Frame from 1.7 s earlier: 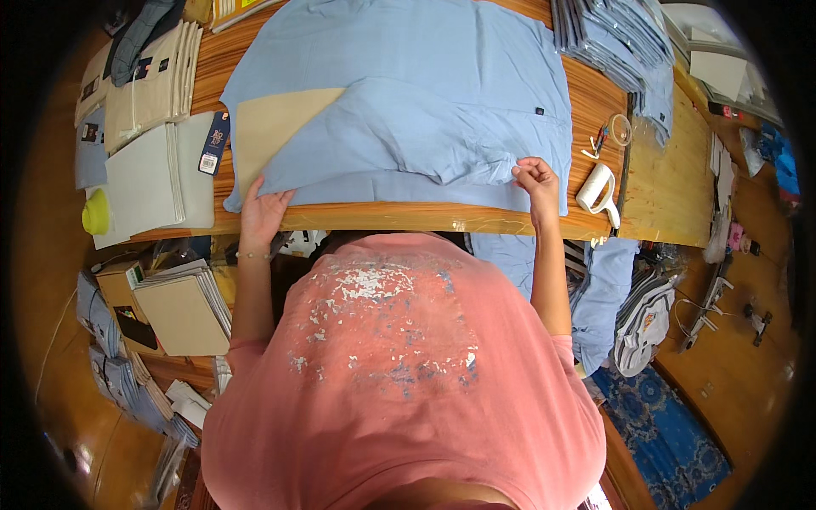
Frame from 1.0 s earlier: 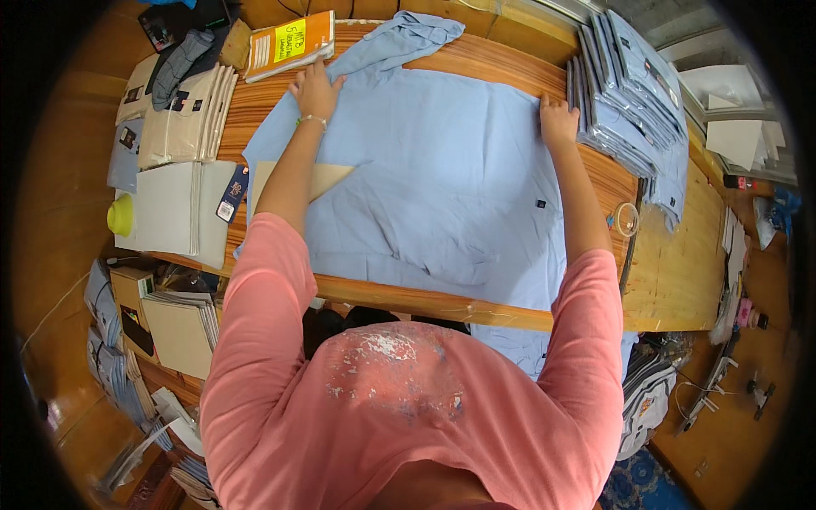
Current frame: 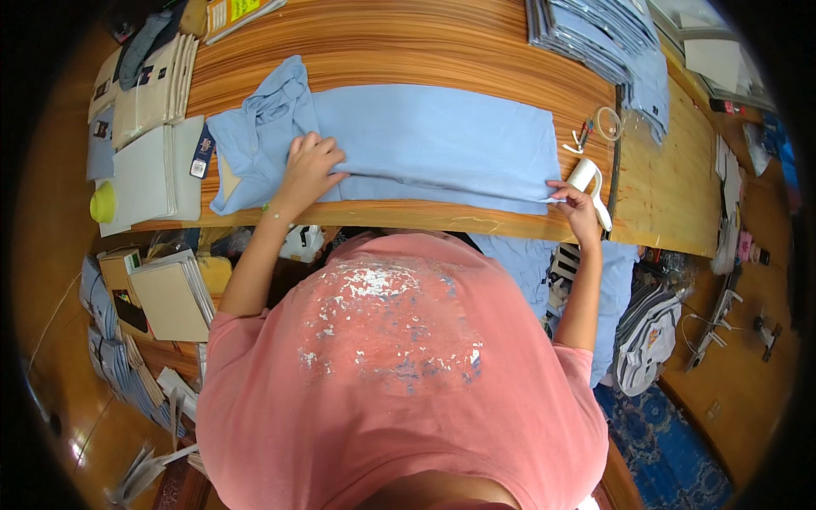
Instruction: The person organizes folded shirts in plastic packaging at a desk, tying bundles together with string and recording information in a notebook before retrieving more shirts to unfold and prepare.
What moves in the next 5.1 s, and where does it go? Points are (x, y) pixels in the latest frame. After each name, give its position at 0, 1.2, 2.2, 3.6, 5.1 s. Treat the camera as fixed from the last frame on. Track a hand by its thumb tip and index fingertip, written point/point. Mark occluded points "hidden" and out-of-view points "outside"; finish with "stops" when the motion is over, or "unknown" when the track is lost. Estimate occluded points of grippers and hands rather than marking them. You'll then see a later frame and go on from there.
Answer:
light blue buttoned shirt: (389, 143) (349, 152) (325, 149) (389, 150) (367, 152)
left hand: (336, 177)/(340, 157) (334, 200)/(352, 188) (283, 144)/(282, 144) (445, 184)/(452, 150) (425, 130)/(433, 110)
right hand: (557, 207)/(553, 198) (398, 139)/(380, 117) (469, 145)/(469, 147) (533, 167)/(534, 150) (475, 177)/(477, 175)

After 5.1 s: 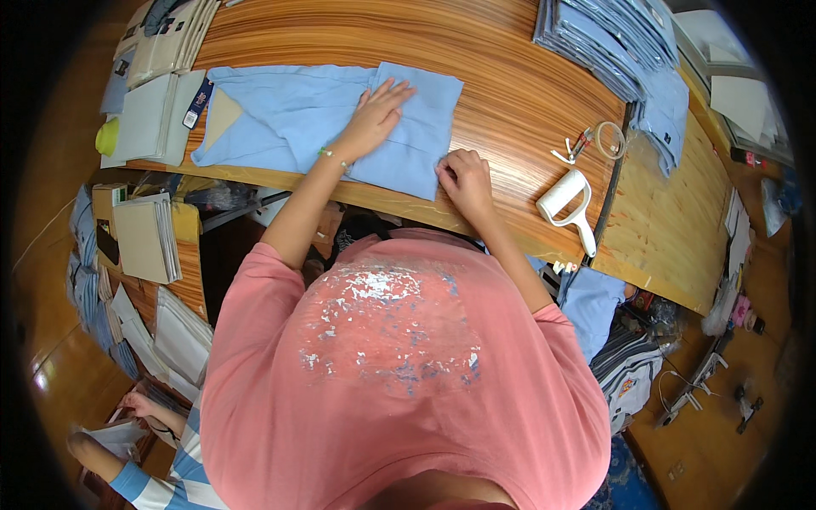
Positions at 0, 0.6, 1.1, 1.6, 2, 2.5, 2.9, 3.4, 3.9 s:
light blue buttoned shirt: (334, 122) (332, 123) (333, 124) (305, 126) (353, 141) (355, 132) (357, 128) stops
navy hang tags: (198, 103) (198, 103) (198, 103) (198, 103) (318, 42) (293, 34) stops
left hand: (401, 110)/(413, 91) (409, 122)/(404, 118) (399, 218)/(395, 188) (413, 188)/(404, 156) (289, 133)/(316, 131) (292, 125)/(292, 113) (295, 118)/(299, 113) (287, 110)/(289, 112) (286, 107)/(289, 110)
right hand: (446, 167)/(449, 166) (452, 135)/(450, 126) (474, 114)/(465, 100) (443, 102)/(420, 106) (404, 96)/(385, 92) (388, 76)/(396, 77) (381, 55)/(383, 61) (380, 52)/(380, 53) (384, 53)/(384, 47)

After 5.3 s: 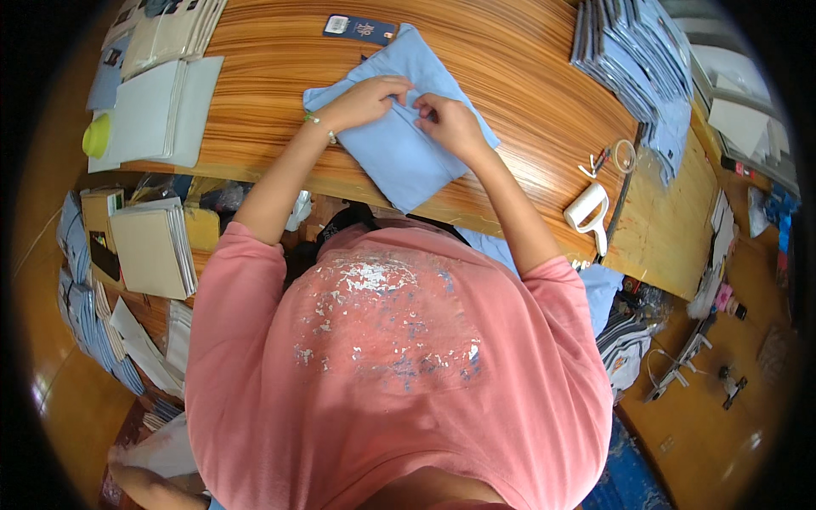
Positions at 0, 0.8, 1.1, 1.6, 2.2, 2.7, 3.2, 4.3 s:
light blue buttoned shirt: (402, 125) (403, 121) (402, 122) (399, 119) (394, 117) (396, 117) (388, 117) (420, 144)
left hand: (385, 100)/(395, 103) (382, 105)/(386, 107) (382, 113)/(383, 113) (411, 145)/(415, 132) (428, 182)/(433, 138) (427, 180)/(432, 139) (325, 103)/(320, 101) (353, 178)/(348, 173)
right hand: (422, 121)/(421, 112) (436, 208)/(442, 186) (427, 212)/(427, 191) (445, 188)/(449, 184) (448, 171)/(451, 169) (472, 160)/(473, 159) (404, 49)/(418, 43) (472, 209)/(475, 201)

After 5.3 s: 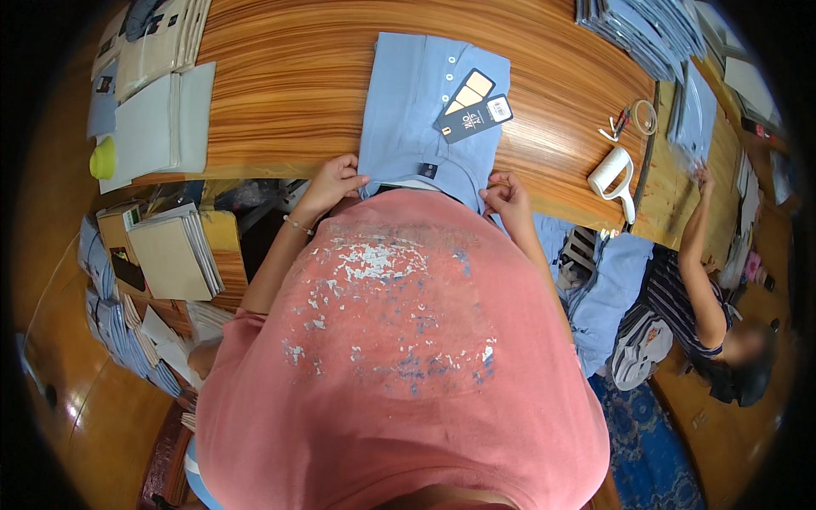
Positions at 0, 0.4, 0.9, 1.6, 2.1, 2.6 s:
navy hang tags: (472, 113) (472, 113) (465, 97) (467, 99) (466, 102) (458, 108)
left hand: (368, 177)/(365, 171) (388, 146)/(376, 138) (460, 106)/(452, 88) (466, 115)/(455, 89) (430, 138)/(426, 136) (388, 159)/(380, 151)
right hand: (480, 189)/(488, 179) (509, 129)/(518, 123) (491, 55)/(488, 45) (487, 104)/(499, 83) (457, 113)/(464, 97) (487, 125)/(505, 106)

